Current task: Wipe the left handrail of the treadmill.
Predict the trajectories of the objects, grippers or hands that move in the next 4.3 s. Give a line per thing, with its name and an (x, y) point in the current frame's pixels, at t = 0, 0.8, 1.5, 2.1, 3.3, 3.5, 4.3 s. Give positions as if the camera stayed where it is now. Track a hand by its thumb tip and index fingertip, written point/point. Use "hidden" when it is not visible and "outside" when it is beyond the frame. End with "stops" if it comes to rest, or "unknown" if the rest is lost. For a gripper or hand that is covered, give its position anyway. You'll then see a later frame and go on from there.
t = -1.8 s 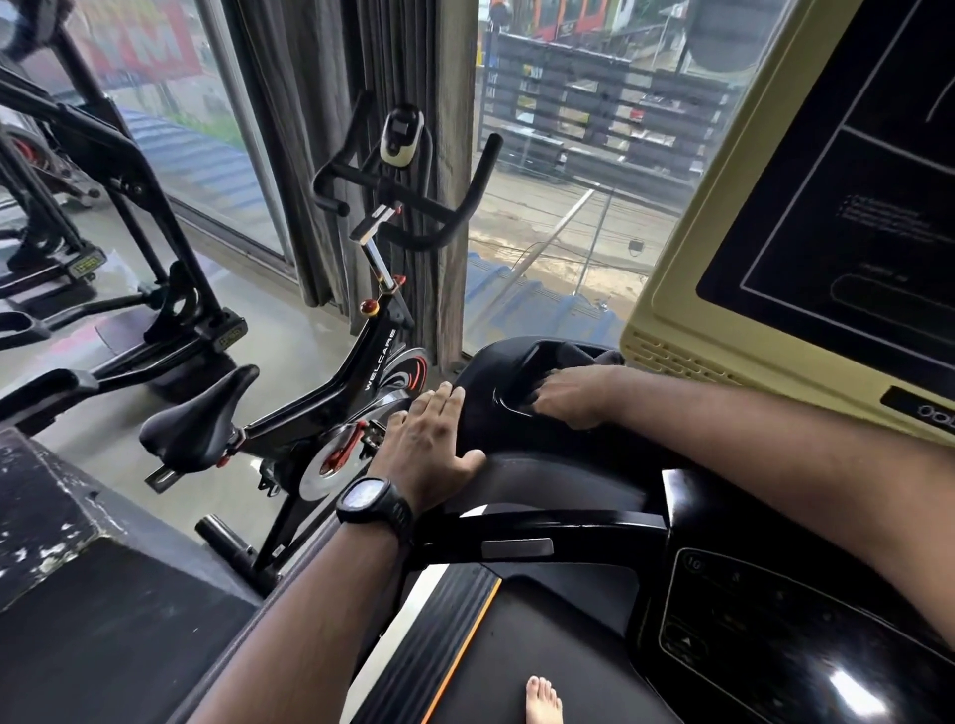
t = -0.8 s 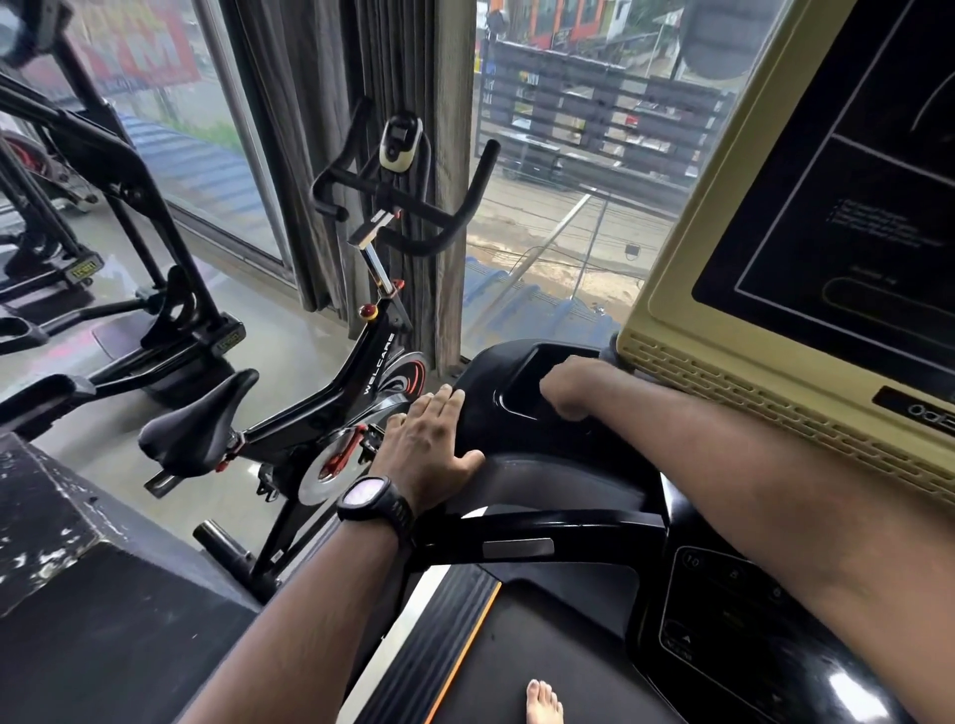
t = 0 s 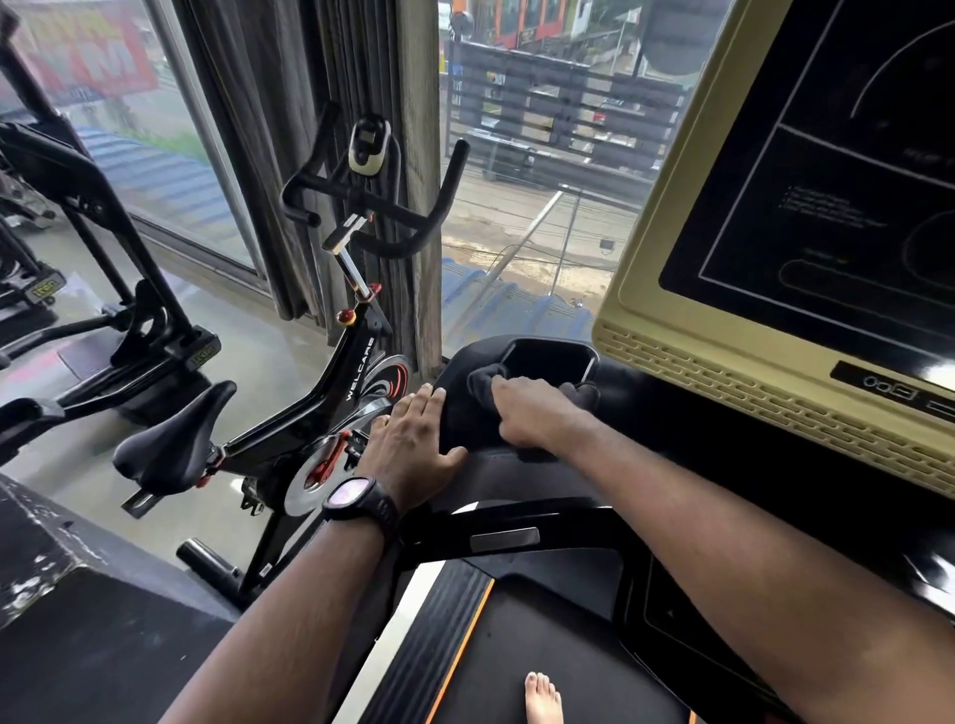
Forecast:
dark cleaning cloth: (525, 394) (531, 438) (511, 431) (489, 431) (522, 421) (550, 423) (540, 505)
left hand: (462, 444)/(439, 387) (443, 469)/(435, 407) (407, 483)/(418, 422) (408, 482)/(420, 421) (416, 489)/(423, 416) (416, 490)/(422, 418) (412, 504)/(419, 428)
right hand: (514, 414)/(507, 400) (558, 483)/(505, 441) (509, 467)/(481, 472) (494, 472)/(462, 481) (536, 466)/(505, 478) (553, 466)/(517, 475) (521, 491)/(522, 458)

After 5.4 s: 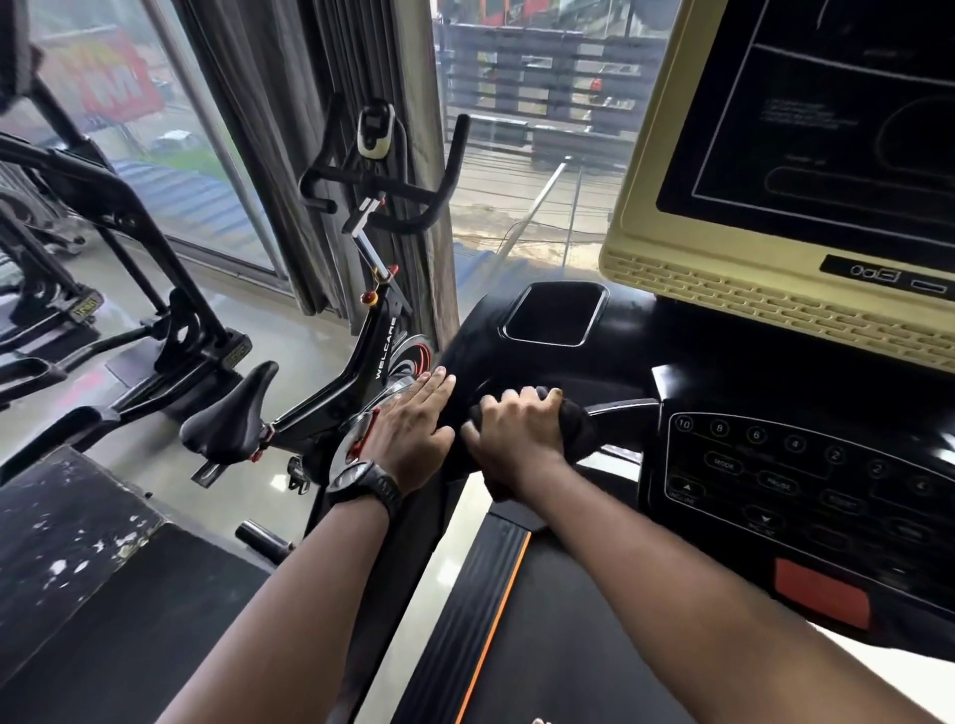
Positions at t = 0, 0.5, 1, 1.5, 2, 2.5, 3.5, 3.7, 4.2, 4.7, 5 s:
dark cleaning cloth: (537, 430) (535, 435) (544, 426) (548, 427) (550, 428) (570, 419) (591, 419) (597, 416) (592, 413) (558, 421) (537, 424)
right hand: (468, 424)/(496, 422) (475, 450)/(502, 445) (478, 424)/(509, 421) (482, 417)/(513, 415) (499, 437)/(529, 438) (513, 419)/(541, 424) (545, 425)/(571, 428) (551, 393)/(576, 404) (539, 404)/(567, 413) (506, 432)/(536, 437) (482, 440)/(517, 441)

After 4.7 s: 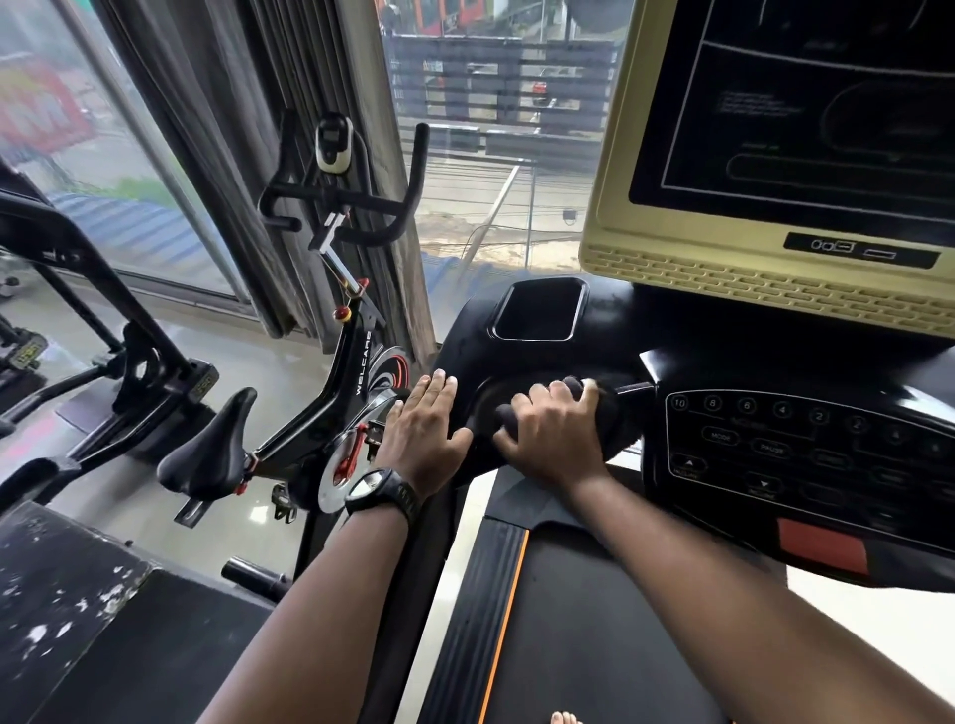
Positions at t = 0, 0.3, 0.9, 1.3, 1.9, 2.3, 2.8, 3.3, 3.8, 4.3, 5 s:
dark cleaning cloth: (558, 415) (538, 420) (539, 420) (561, 410) (591, 405) (599, 403) (510, 486) (445, 508) (448, 505) (444, 541) (428, 582)
left hand: (460, 428)/(450, 374) (460, 427)/(449, 376) (458, 427)/(449, 375) (457, 427)/(450, 374) (458, 427)/(449, 375) (456, 427)/(449, 376) (429, 480)/(430, 424) (404, 516)/(409, 463) (409, 517)/(409, 461) (410, 527)/(409, 468) (386, 593)/(386, 516)
right hand: (509, 432)/(538, 433) (487, 442)/(519, 439) (485, 448)/(517, 441) (503, 412)/(531, 412) (539, 402)/(564, 408) (529, 435)/(569, 390) (487, 497)/(502, 446) (420, 517)/(453, 481) (435, 518)/(451, 487) (432, 537)/(437, 516) (417, 593)/(433, 551)

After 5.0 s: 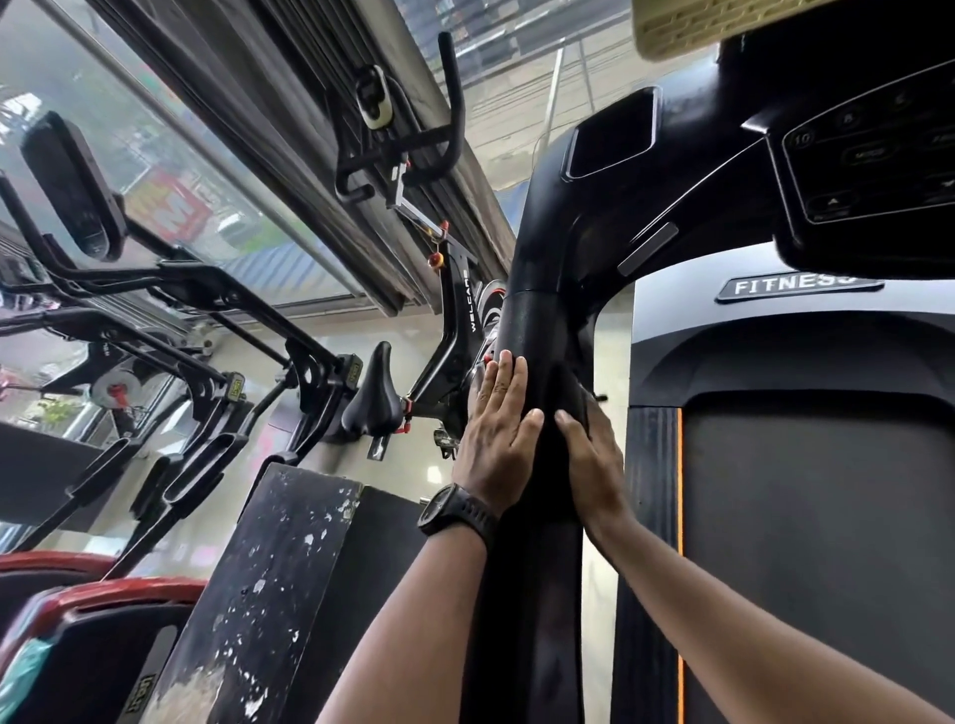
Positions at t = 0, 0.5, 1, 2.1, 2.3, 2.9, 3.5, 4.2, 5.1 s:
dark cleaning cloth: (571, 406) (580, 402) (575, 434) (576, 463) (582, 450) (565, 470) (570, 509) (574, 536) (564, 513)
left hand: (533, 409)/(515, 358) (531, 419)/(516, 365) (533, 423)/(515, 368) (531, 444)/(514, 389) (530, 450)/(515, 393) (527, 477)/(511, 417) (522, 509)/(507, 443) (516, 518)/(505, 455) (515, 515)/(504, 456)
right hand: (563, 412)/(570, 385) (570, 403)/(575, 382) (560, 437)/(569, 424) (566, 470)/(572, 437) (575, 452)/(578, 430) (558, 489)/(569, 449) (561, 518)/(566, 486) (557, 551)/(564, 518) (557, 530)/(567, 483)

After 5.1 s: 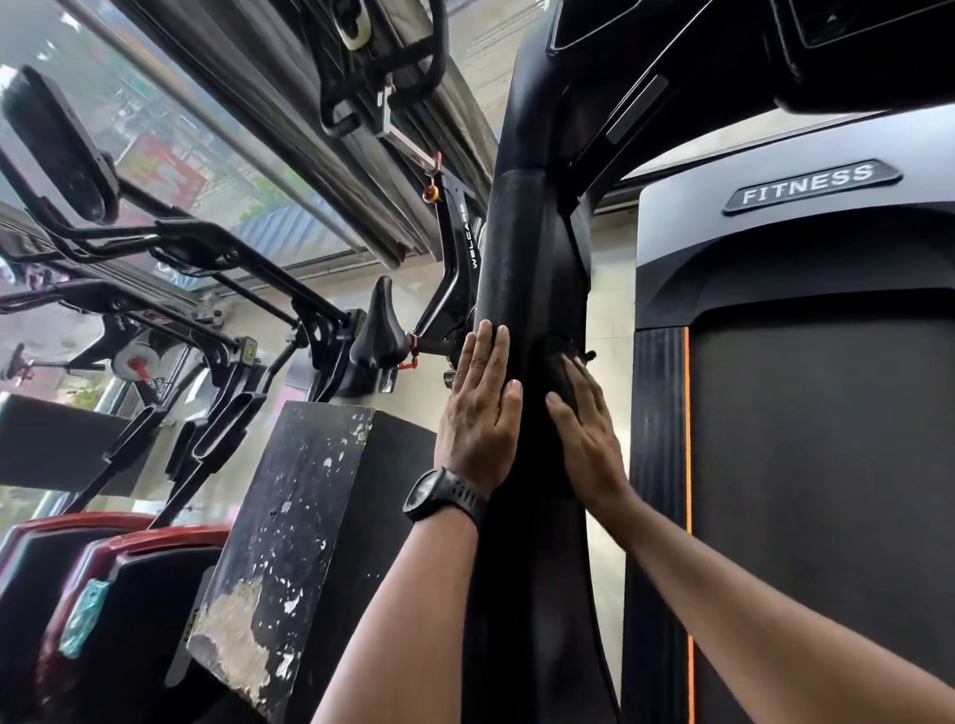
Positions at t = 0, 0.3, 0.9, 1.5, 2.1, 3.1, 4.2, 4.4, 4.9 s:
dark cleaning cloth: (558, 379) (554, 388) (568, 416) (570, 416) (553, 426) (562, 463) (574, 483) (558, 481) (575, 502)
left hand: (510, 379)/(497, 328) (513, 388)/(494, 335) (512, 434)/(490, 372) (511, 425)/(492, 369) (513, 424)/(494, 368) (512, 441)/(489, 384) (509, 489)/(489, 425) stops
right hand: (551, 392)/(561, 353) (547, 405)/(557, 362) (556, 421)/(573, 389) (555, 420)/(567, 393) (547, 454)/(557, 409) (557, 474)/(565, 437) (562, 494)/(566, 477) (548, 491)/(561, 453) (564, 513)/(571, 486)

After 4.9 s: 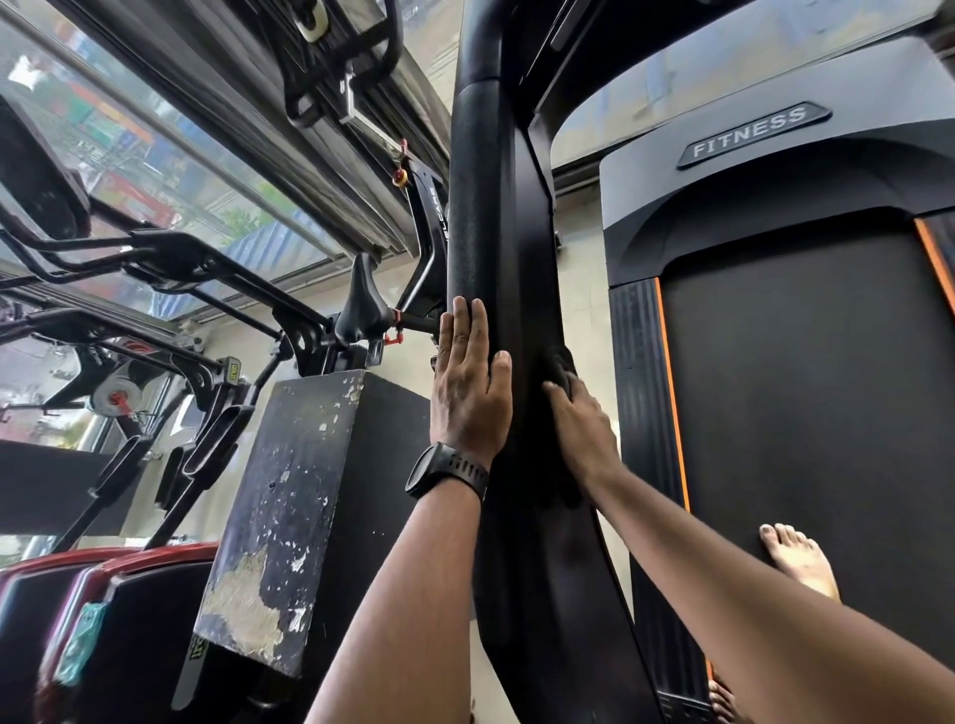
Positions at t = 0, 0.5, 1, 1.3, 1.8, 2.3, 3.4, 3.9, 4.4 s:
dark cleaning cloth: (560, 373) (543, 376) (551, 401) (536, 408) (565, 450) (556, 481) (546, 517) (570, 481) (549, 428)
left hand: (499, 351)/(471, 298) (499, 380)/(473, 323) (502, 397)/(473, 340) (506, 416)/(474, 358) (509, 443)/(477, 382) (513, 469)/(479, 406) (514, 510)/(481, 447) (514, 469)/(481, 409) (517, 467)/(483, 393)
right hand: (550, 380)/(555, 365) (535, 392)/(534, 361) (544, 403)/(554, 387) (537, 427)/(543, 393) (559, 455)/(564, 433) (548, 491)/(553, 457) (544, 547)/(549, 492) (565, 488)/(568, 465) (540, 442)/(546, 408)

